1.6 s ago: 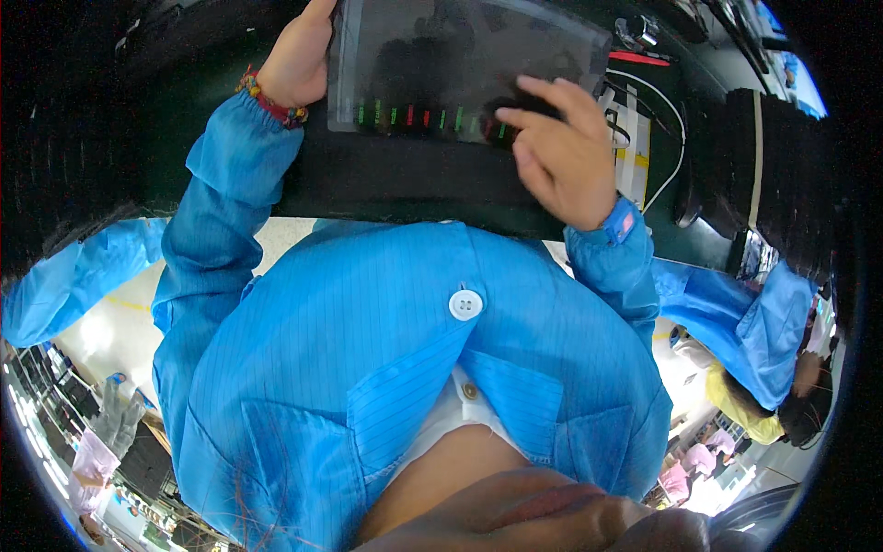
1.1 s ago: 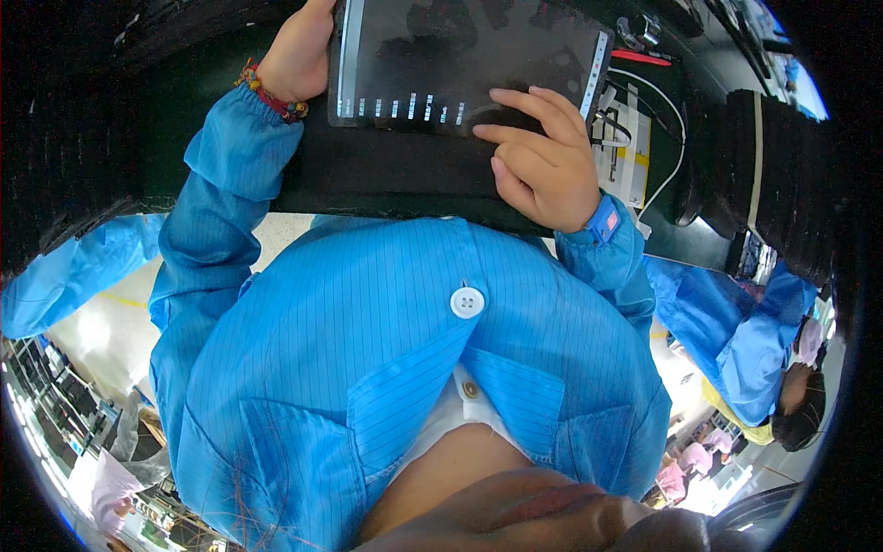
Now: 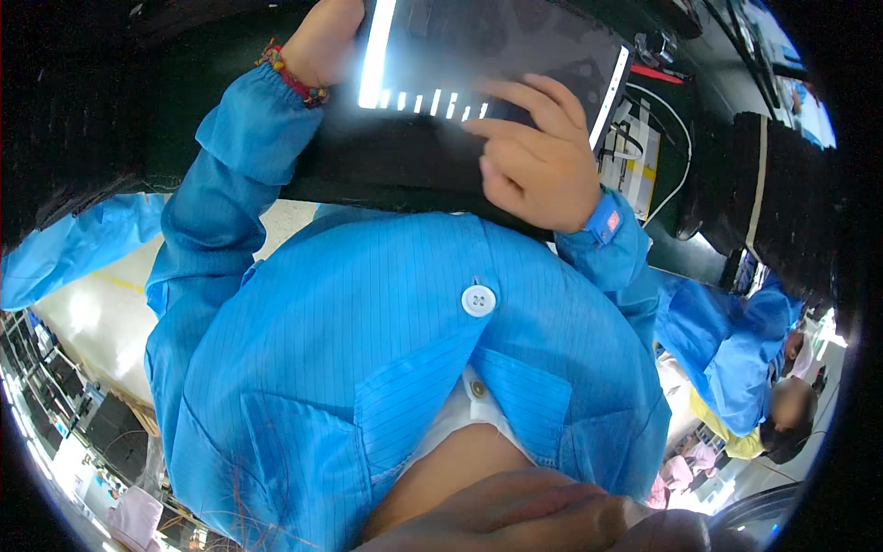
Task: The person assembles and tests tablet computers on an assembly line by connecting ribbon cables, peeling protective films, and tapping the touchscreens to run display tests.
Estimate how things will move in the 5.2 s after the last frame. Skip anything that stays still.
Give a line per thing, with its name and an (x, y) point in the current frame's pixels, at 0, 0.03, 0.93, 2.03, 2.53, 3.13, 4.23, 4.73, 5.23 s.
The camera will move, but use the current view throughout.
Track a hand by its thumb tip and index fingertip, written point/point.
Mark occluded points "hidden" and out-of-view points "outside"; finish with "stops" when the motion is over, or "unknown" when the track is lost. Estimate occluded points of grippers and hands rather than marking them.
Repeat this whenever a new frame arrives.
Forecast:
black tablet display assembly: (490, 62) (491, 63) (491, 65) (443, 55) (423, 52) (428, 53) (437, 47) (454, 55) (450, 54)
black cable with plug: (651, 116) (651, 116) (651, 116) (613, 77) (600, 97) (595, 101) hidden hidden (599, 109)
right hand: (484, 160)/(496, 158) (497, 162)/(509, 161) (512, 162)/(523, 164) (611, 92)/(614, 75) (592, 106)/(597, 93) (592, 106)/(598, 93) (700, 177)/(711, 177) unknown

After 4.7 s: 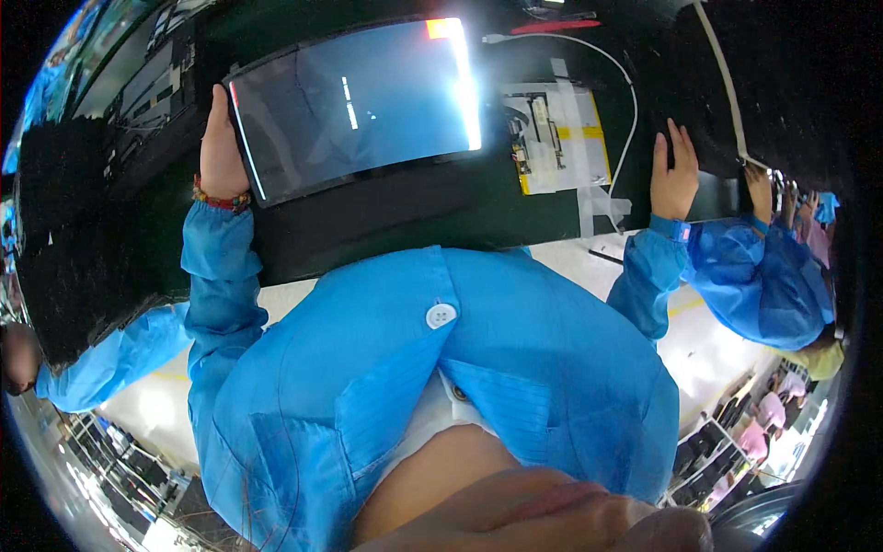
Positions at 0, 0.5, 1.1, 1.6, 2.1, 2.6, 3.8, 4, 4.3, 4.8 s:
black tablet display assembly: (359, 108) (356, 109) (351, 112) (336, 115) (346, 111) (371, 101) (370, 111) stops
white USB cable: (631, 86) (631, 86) (631, 86) (631, 86) (631, 86) (631, 86) (631, 86) (631, 86) (631, 86) (617, 73)
black cable with plug: hidden (521, 87) (513, 59) (498, 80) (510, 72) (551, 82) (530, 81) (532, 78) (538, 61) hidden
left hand: (221, 89)/(268, 77) (220, 89)/(272, 78) (216, 93)/(265, 79) (204, 97)/(250, 80) (209, 92)/(254, 76) (227, 89)/(274, 76) (224, 76)/(285, 64) (220, 75)/(280, 63) (221, 76)/(279, 62) (225, 88)/(271, 76)

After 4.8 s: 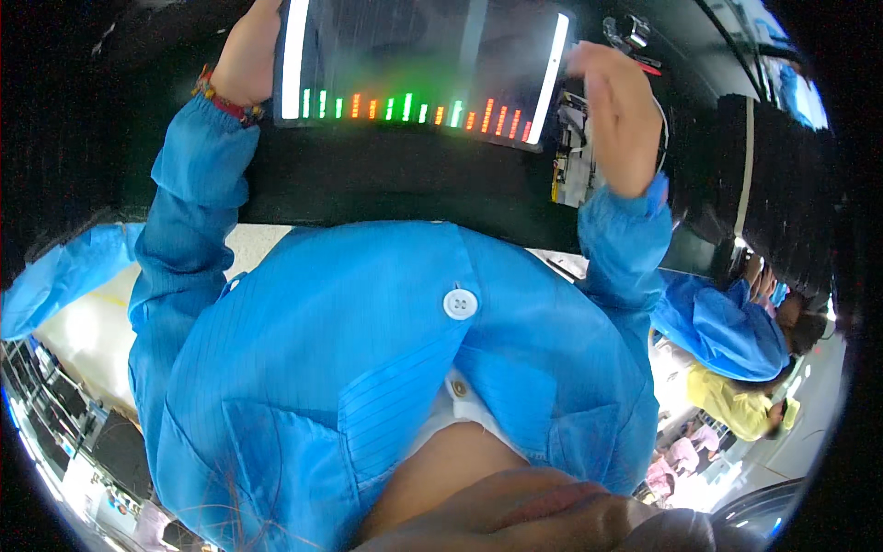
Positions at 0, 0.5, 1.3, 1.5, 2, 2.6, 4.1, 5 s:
black tablet display assembly: (424, 63) (408, 54) (379, 51) (382, 50) (413, 52) (414, 51) (383, 51) (431, 58)
white USB cable: (665, 127) (667, 129) (673, 146) (672, 143) (666, 137) (663, 128) (668, 138) (668, 141)
right hand: (576, 85)/(575, 70) (577, 79)/(574, 61) (576, 93)/(567, 82) (566, 89)/(558, 80) (554, 101)/(557, 77) (550, 96)/(558, 72) (560, 80)/(551, 86) (585, 95)/(589, 60)

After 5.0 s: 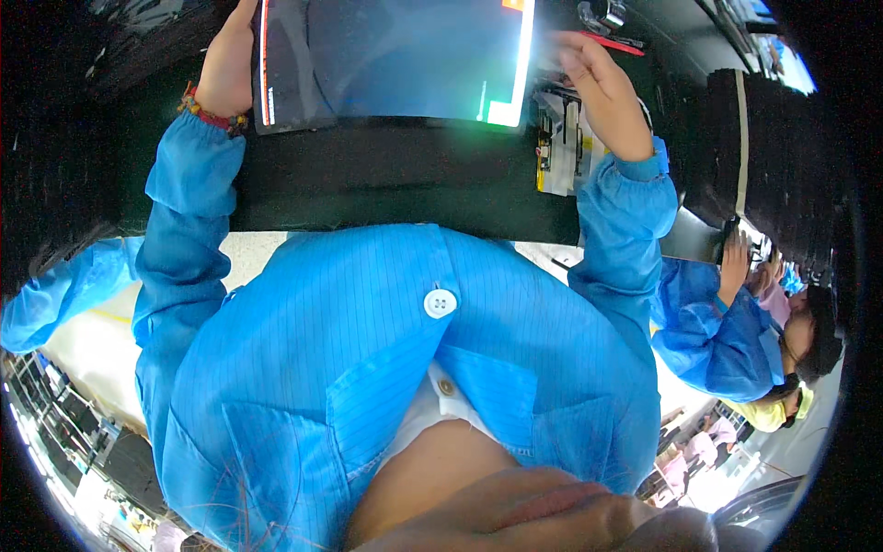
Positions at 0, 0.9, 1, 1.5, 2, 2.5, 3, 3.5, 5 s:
black tablet display assembly: (393, 55) (376, 62) (376, 57) (375, 52) (377, 54) (379, 49) (402, 110) (362, 100) (369, 15)
red pry stick: (613, 44) (613, 44) (613, 44) (613, 44) (613, 44) (613, 44) (613, 44) (596, 36) (658, 119)
white USB cable: (646, 110) (628, 51) (659, 96) stops
left hand: outside (238, 1)/(285, 3) outside outside outside outside (226, 196)/(229, 184) (235, 105)/(281, 79) (392, 78)/(413, 32)
right hand: (548, 71)/(551, 37) (608, 50)/(634, 18) (600, 77)/(605, 59) (580, 90)/(581, 80) (529, 141)/(543, 94) (531, 115)/(550, 82) (632, 117)/(643, 93) (622, 46)/(616, 26) (629, 77)/(636, 61)

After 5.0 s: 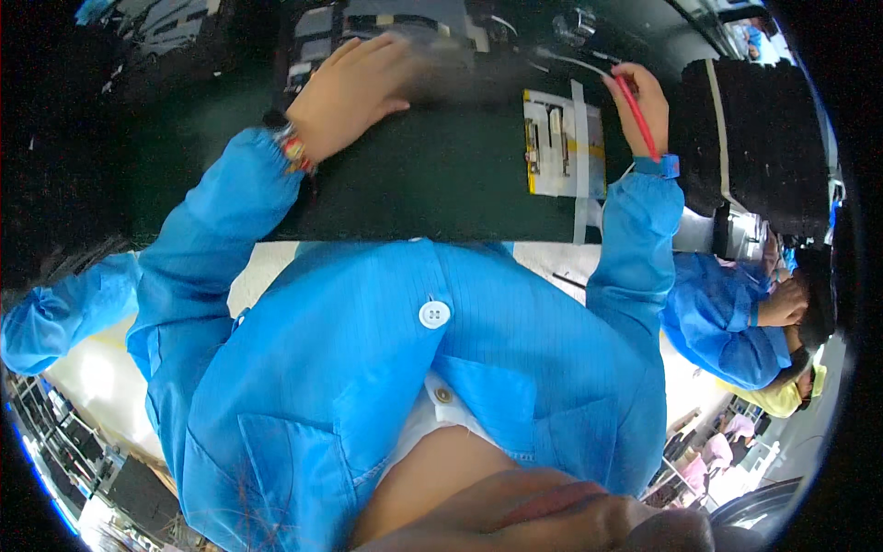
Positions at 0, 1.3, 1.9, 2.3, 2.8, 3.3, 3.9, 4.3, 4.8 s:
black tablet display assembly: (384, 41) outside outside outside outside hidden hidden hidden hidden
black tablet display assembly: (172, 23) (172, 23) outside (363, 126) (375, 128) (378, 128) (391, 116) (396, 117) (384, 191)
red pry stick: (636, 115) outside outside outside outside (607, 92) stops
left hand: (400, 100)/(417, 57) (392, 125)/(408, 103) (272, 58)/(276, 24) (242, 55)/(287, 59) (259, 63)/(295, 52) (262, 61)/(289, 53) (263, 59)/(280, 62) (211, 81)/(208, 56) (298, 198)/(305, 186)
right hand: (610, 84)/(615, 68) (199, 3)/outside outside (527, 0)/outside outside (632, 113)/(630, 101) (499, 66)/(526, 32) (531, 67)/(549, 33) (477, 222)/(439, 116)

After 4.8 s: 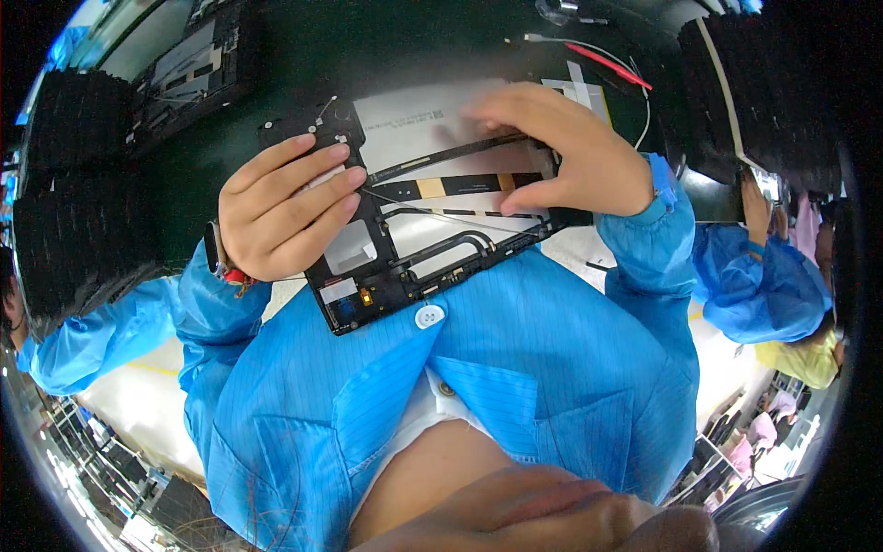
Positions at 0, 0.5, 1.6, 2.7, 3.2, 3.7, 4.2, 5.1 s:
black tablet display assembly: (421, 193) (432, 197) (406, 122) (416, 129) (405, 108) (351, 121) (352, 108) (352, 108)
left hand: (338, 206)/(345, 193) (348, 203)/(357, 184) (316, 125)/(326, 114) (310, 123)/(272, 140) (516, 178)/(534, 160) (480, 170)/(490, 149) (522, 127)/(524, 113) (520, 135)/(518, 125)
right hand: (515, 214)/(468, 115) (526, 190)/(478, 140) (527, 37)/(526, 25) (594, 72)/(588, 63) (586, 99)/(579, 91) (546, 125)/(534, 119) (546, 123)/(540, 114) (553, 122)/(548, 104)

